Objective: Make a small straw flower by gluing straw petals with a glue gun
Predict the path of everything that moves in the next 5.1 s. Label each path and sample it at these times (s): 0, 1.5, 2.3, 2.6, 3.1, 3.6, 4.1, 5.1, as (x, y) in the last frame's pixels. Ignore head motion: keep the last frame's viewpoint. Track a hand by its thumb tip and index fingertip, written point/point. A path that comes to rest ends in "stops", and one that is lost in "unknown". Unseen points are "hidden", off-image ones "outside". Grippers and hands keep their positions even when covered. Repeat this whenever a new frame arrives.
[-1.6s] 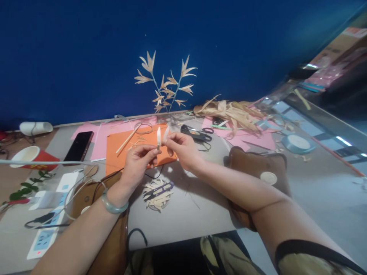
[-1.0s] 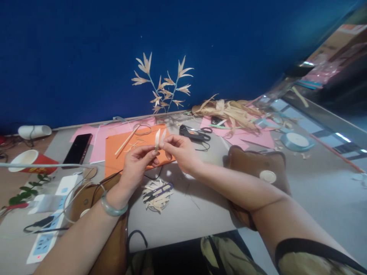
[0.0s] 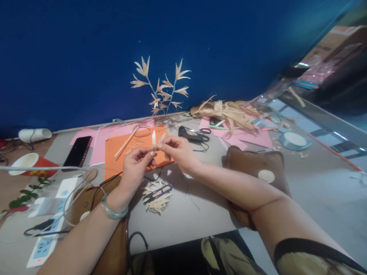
small straw flower: (156, 144) (139, 137) (143, 137) stops
black hot glue gun: (189, 135) (176, 123) (163, 142) stops
left hand: (157, 151)/(154, 151) (142, 143)/(143, 145) stops
right hand: (157, 144)/(161, 149) (183, 132)/(181, 121) (168, 151)/(168, 154) (168, 151)/(168, 153) (167, 152)/(166, 154) (168, 151)/(168, 155) (167, 152)/(171, 157) (166, 151)/(168, 154)

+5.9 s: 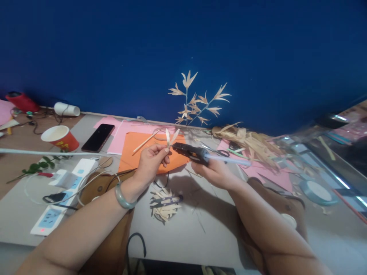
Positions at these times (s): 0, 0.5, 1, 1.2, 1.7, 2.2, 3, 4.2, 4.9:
right hand: (195, 162)/(200, 172) (194, 163)/(198, 171) (194, 162)/(199, 172) (194, 162)/(200, 170) (192, 163)/(195, 169) (192, 164)/(193, 165) (193, 163)/(197, 168) (193, 163)/(195, 167) (192, 163)/(191, 163)

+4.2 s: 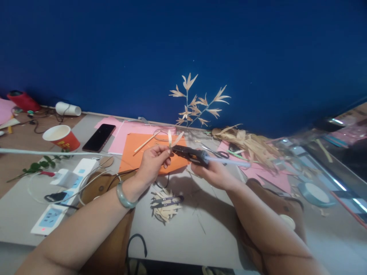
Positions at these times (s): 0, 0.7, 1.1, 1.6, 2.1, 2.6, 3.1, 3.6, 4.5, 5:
right hand: (194, 164)/(196, 168) (193, 164)/(192, 163) (193, 164)/(193, 164) (195, 165)/(198, 172) (195, 164)/(200, 172) (198, 164)/(202, 172) (198, 165)/(201, 172) (201, 165)/(204, 172) stops

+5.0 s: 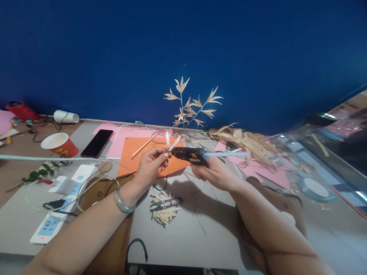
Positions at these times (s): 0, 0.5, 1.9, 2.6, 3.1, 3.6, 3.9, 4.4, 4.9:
small straw flower: (169, 145) (168, 145) (175, 151) stops
black hot glue gun: (190, 155) (198, 149) (198, 154) stops
left hand: (169, 153)/(168, 152) (169, 153)/(168, 153) (177, 159)/(175, 159) (177, 159)/(174, 161) stops
right hand: (196, 167)/(200, 175) (197, 164)/(203, 171) (181, 160)/(175, 156) (182, 162)/(174, 157) (183, 166)/(174, 157) stops

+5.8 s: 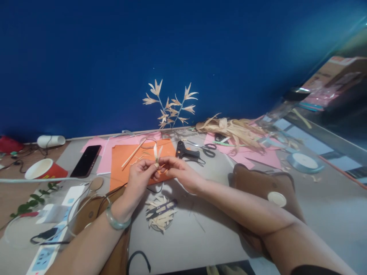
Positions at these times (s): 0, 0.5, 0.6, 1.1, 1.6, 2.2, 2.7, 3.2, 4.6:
small straw flower: (157, 156) (157, 156) (157, 156) (157, 156) (156, 157) (148, 151) (148, 151) (149, 154) (156, 155)
left hand: (160, 163)/(158, 167) (160, 163)/(159, 167) (160, 163)/(159, 167) (160, 164)/(159, 167) (160, 163)/(159, 165) (152, 160)/(150, 160) (151, 159)/(148, 160) (152, 159)/(149, 160) (161, 164)/(158, 165)
right hand: (167, 174)/(158, 163) (167, 172)/(158, 162) (168, 173)/(158, 163) (168, 174)/(159, 163) (167, 174)/(158, 162) (167, 168)/(161, 161) (173, 209)/(168, 206) (167, 198)/(164, 200) (169, 151)/(170, 155)

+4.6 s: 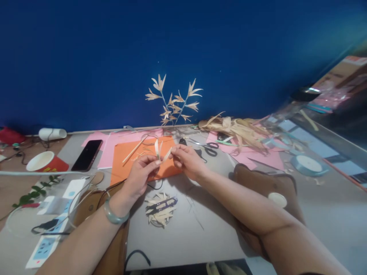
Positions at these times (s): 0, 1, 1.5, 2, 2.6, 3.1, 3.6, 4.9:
small straw flower: (158, 151) (159, 152) (162, 153) (162, 154) (163, 154) (162, 154) (162, 154) (163, 157)
right hand: (171, 148)/(172, 152) (166, 155)/(168, 158) (165, 156)/(168, 159) (166, 155)/(168, 160) (166, 156)/(168, 161) (165, 157)/(168, 162) (165, 156)/(169, 162) (163, 161)/(168, 162)

